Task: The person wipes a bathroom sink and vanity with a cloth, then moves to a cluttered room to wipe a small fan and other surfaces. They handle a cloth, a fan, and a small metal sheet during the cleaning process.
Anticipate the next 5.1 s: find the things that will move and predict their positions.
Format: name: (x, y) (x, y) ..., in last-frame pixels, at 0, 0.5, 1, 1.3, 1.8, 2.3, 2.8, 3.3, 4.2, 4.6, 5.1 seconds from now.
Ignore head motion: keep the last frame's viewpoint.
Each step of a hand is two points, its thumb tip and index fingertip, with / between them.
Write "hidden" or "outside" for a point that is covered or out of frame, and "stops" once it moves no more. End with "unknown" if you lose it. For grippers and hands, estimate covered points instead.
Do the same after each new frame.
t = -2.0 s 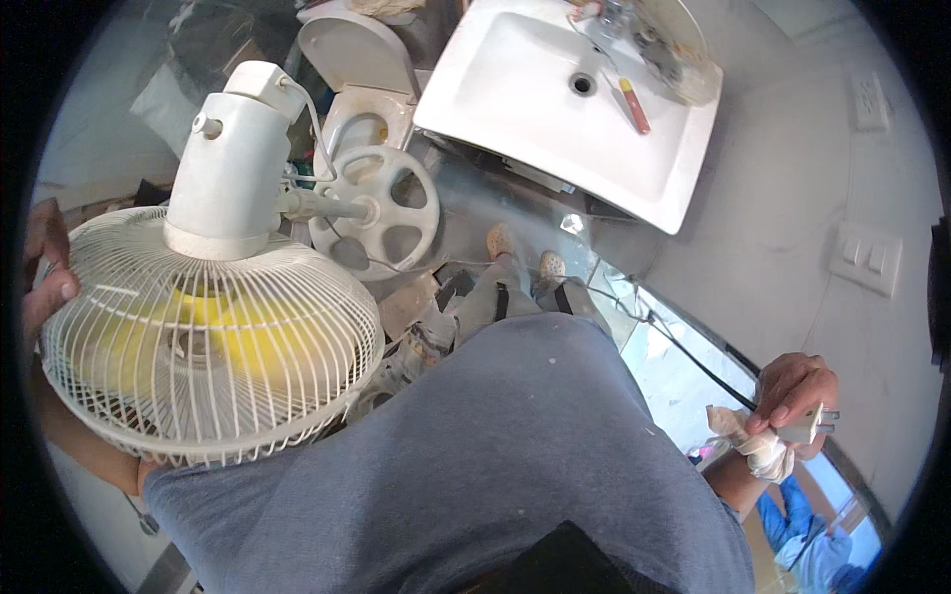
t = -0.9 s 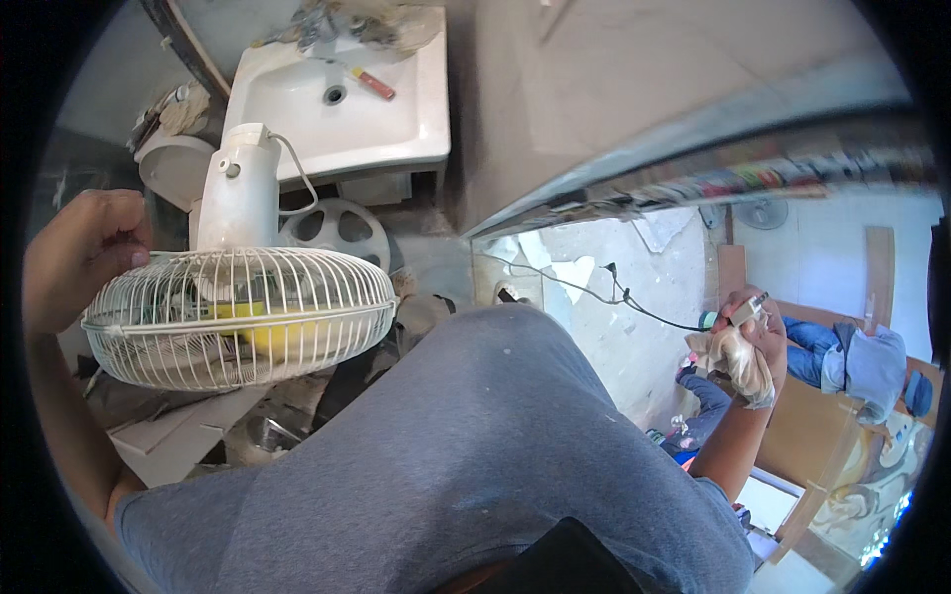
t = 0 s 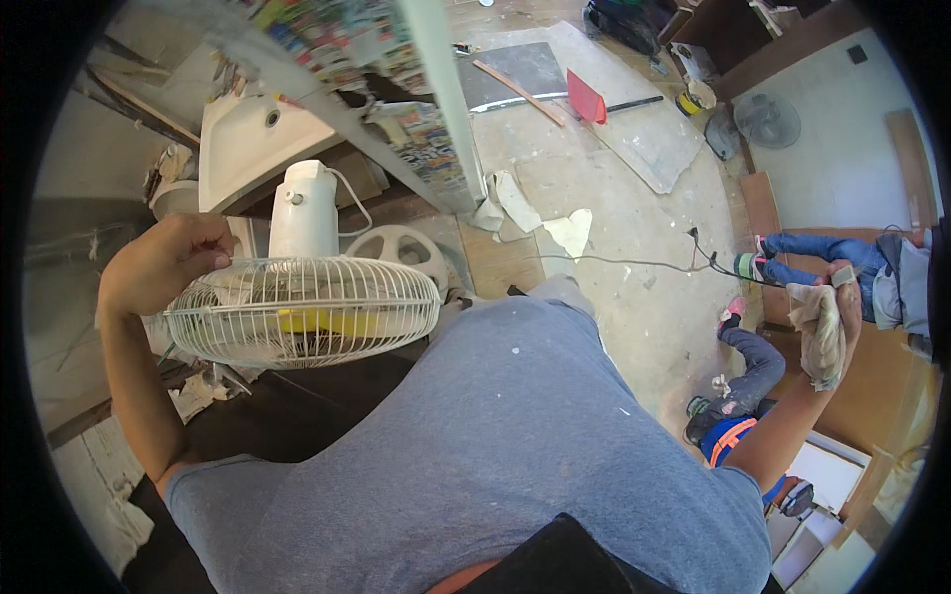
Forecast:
white pedestal fan with yellow blades: (305, 290) (526, 285) (621, 245) (640, 223) (623, 199) (680, 163) (594, 177) (595, 197) (603, 267) stops
white power plug with cord: (841, 276) (880, 287) (887, 332) (873, 412) (853, 373) (755, 251) (303, 230) (216, 327) (149, 232) (171, 130) (227, 17)
crumpled white cloth: (817, 330) (861, 327) (862, 364) (845, 432) (828, 455) (733, 316) (664, 183) (672, 204) (683, 299) (689, 314) (711, 275)
left hand: (219, 262)/(216, 256) (448, 256)/(441, 251) (592, 209)/(582, 200) (628, 187)/(621, 182) (630, 164)/(624, 160) (682, 205)/(682, 196) (297, 257)/(325, 249) (223, 329)/(240, 307) (164, 231)/(179, 208) (190, 123)/(186, 115) (273, 5)/outside
right hand: (842, 282)/(832, 263) (880, 298)/(873, 281) (883, 341)/(881, 326) (868, 417)/(868, 405) (839, 459)/(836, 439) (713, 292)/(695, 267) (650, 154)/(642, 153) (642, 177)/(645, 185) (658, 259)/(660, 270) (664, 277)/(662, 284) (696, 245)/(697, 238)

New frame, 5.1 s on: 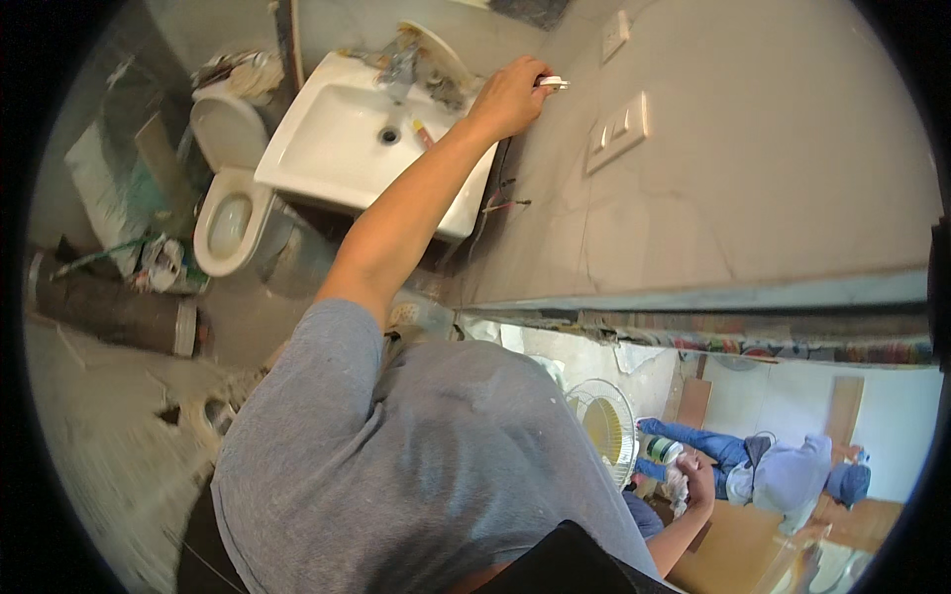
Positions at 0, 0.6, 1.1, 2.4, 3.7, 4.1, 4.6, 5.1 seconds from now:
white power plug with cord: (550, 82) (599, 29) (611, 37) (630, 56) stops
crumpled white cloth: (679, 481) (598, 502) (576, 454) (344, 216) (146, 375) (108, 375) (178, 324) (255, 184)
dark door with lever handle: (201, 557) (201, 557) (201, 557) (201, 557) (201, 557) (201, 557) (315, 469) (351, 430)
left hand: (550, 88)/(548, 76) (601, 35)/(598, 31) (615, 48)/(616, 44) (292, 368)/(287, 372) (146, 340)/(152, 378) (103, 372)/(124, 394) (190, 350)/(244, 362) (287, 213)/(316, 192)
right hand: (679, 461)/(680, 455) (602, 474)/(607, 466) (563, 437)/(571, 428) (332, 216)/(327, 205) (135, 368)/(129, 374) (161, 432)/(171, 427) (227, 362)/(227, 359) (283, 401)/(278, 408)

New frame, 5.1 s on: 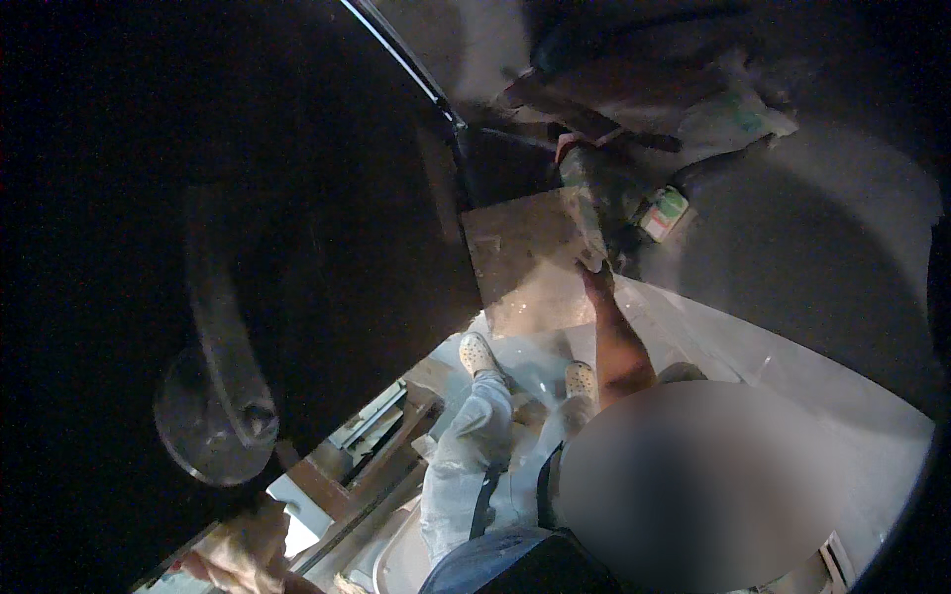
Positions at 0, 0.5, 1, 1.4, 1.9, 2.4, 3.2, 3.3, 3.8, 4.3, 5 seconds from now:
crumpled white cloth: (245, 546) (222, 503) (238, 451) (305, 518) (380, 535) (391, 519) (375, 480) (378, 477) (434, 468) (404, 440) (411, 393)
small wooden stool: (532, 261) (549, 304) (577, 395) (573, 457) (535, 469) (418, 407) (379, 281) (390, 267) (378, 261) (400, 264) hidden
dark door with lever handle: (223, 252) (233, 238) (223, 214) (213, 221) (545, 151) (294, 140) stops
left hand: (210, 504)/(195, 493) (169, 481)/(160, 467) (160, 437)/(157, 409) (198, 474)/(194, 442) (315, 480)/(306, 389) (364, 480)/(381, 478) (359, 476)/(372, 466) (363, 475)/(376, 465) (417, 470)/(429, 460) (391, 446)/(401, 434) (402, 405)/(403, 396)
right hand: (573, 265)/(593, 258) (573, 318)/(579, 309) (603, 400)/(613, 388) (591, 448)/(606, 426) (566, 448)/(574, 429) (504, 388)/(516, 381) (466, 270)/(473, 252) (478, 255)/(485, 234) (397, 244)/(386, 211) (439, 263)/(427, 233) (461, 231)/(462, 223)

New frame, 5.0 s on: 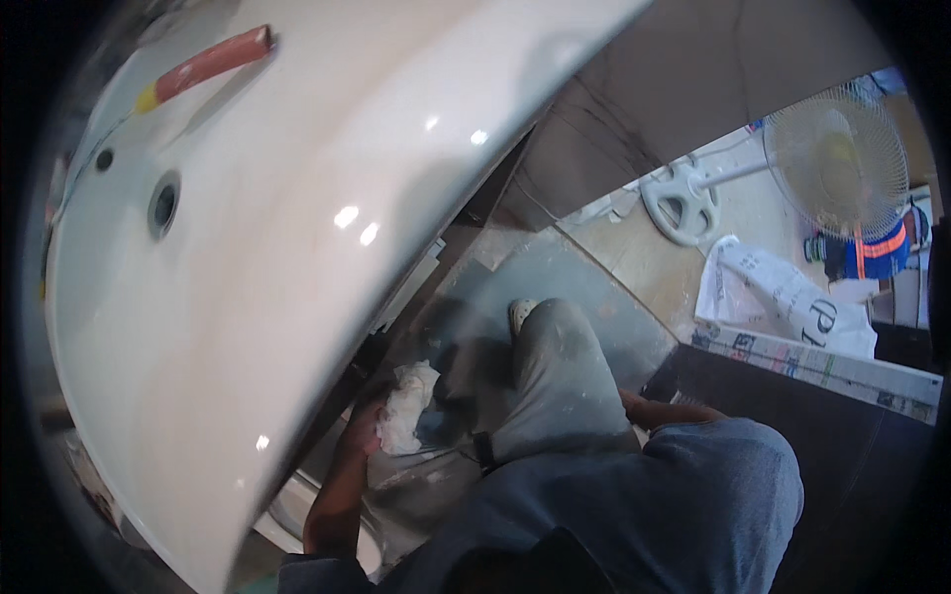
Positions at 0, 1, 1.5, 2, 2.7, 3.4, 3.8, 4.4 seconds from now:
crumpled white cloth: (406, 405) (466, 430) (484, 118) (505, 64) (500, 81) (512, 156) (479, 154) (448, 149)
left hand: (382, 394)/(391, 384) (349, 484)/(315, 443) unknown
right hand: (598, 401)/(601, 392) (525, 380)/(459, 367) (407, 181)/(466, 103) (456, 107)/(514, 65) (433, 125)/(503, 66) (514, 148)/(503, 122) (489, 153)/(488, 119) (450, 164)/(465, 129)

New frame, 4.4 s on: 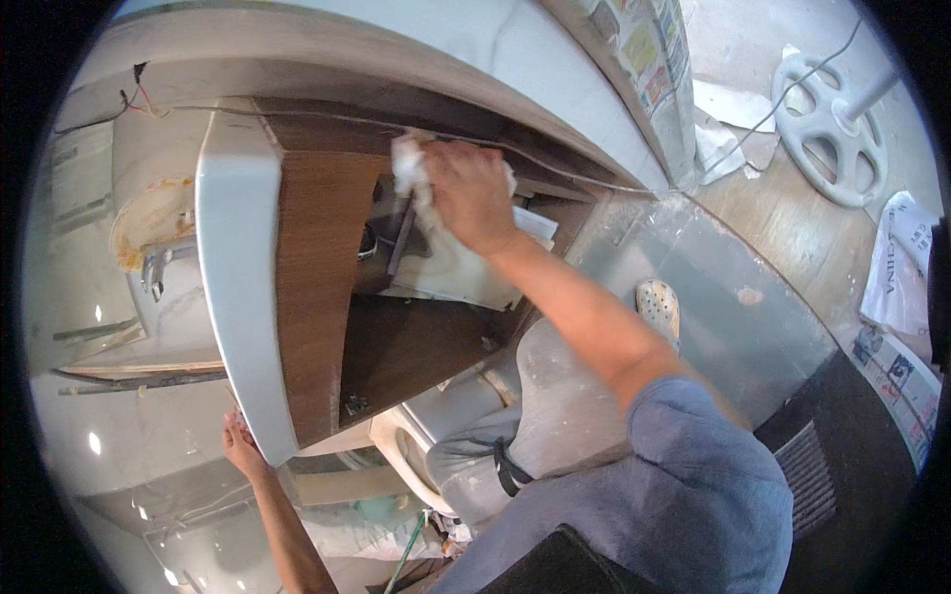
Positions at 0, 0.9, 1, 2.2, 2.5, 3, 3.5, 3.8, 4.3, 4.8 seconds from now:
crumpled white cloth: (421, 178) (389, 169) (423, 183) (581, 198) (577, 201) (546, 200) (587, 208) (591, 203) (575, 261) (597, 216)
left hand: (226, 416)/(238, 416) (228, 419)/(239, 417) (229, 424)/(238, 420) (231, 434)/(233, 428) (234, 419)/(239, 413) (245, 389)/(249, 391) (244, 410)/(237, 409) (239, 423)/(235, 417) (235, 409)/(237, 408) (240, 419)/(237, 416)
right hand: (433, 187)/(427, 154) (420, 196)/(410, 170) (446, 199)/(434, 171) (581, 194)/(584, 189) (593, 183)/(588, 180) (551, 192)/(542, 191) (589, 220)/(592, 210) (590, 207)/(600, 206) (582, 250)/(588, 244) (590, 223)/(593, 208)

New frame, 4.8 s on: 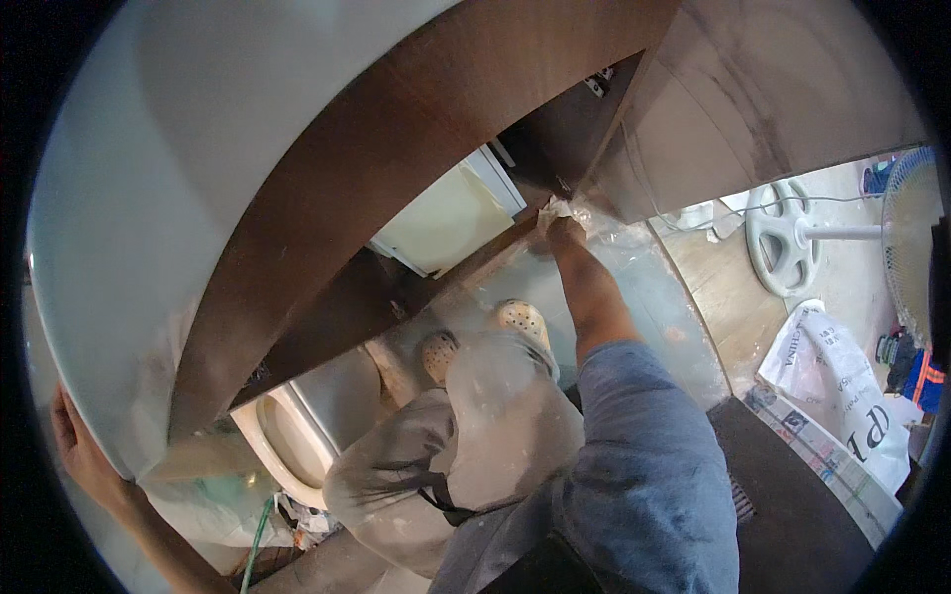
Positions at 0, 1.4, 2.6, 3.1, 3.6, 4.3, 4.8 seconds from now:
crumpled white cloth: (560, 214) (304, 324) (209, 342) (346, 151) (218, 344) (295, 270) (220, 357)
left hand: (68, 386)/(64, 374) (51, 355)/(64, 354) unknown
right hand: (552, 218)/(557, 205) (313, 310)/(311, 263) (237, 376)/(219, 389) (357, 174)/(301, 170) (276, 342)/(217, 369) (345, 285)/(300, 299) (255, 356)/(219, 370)

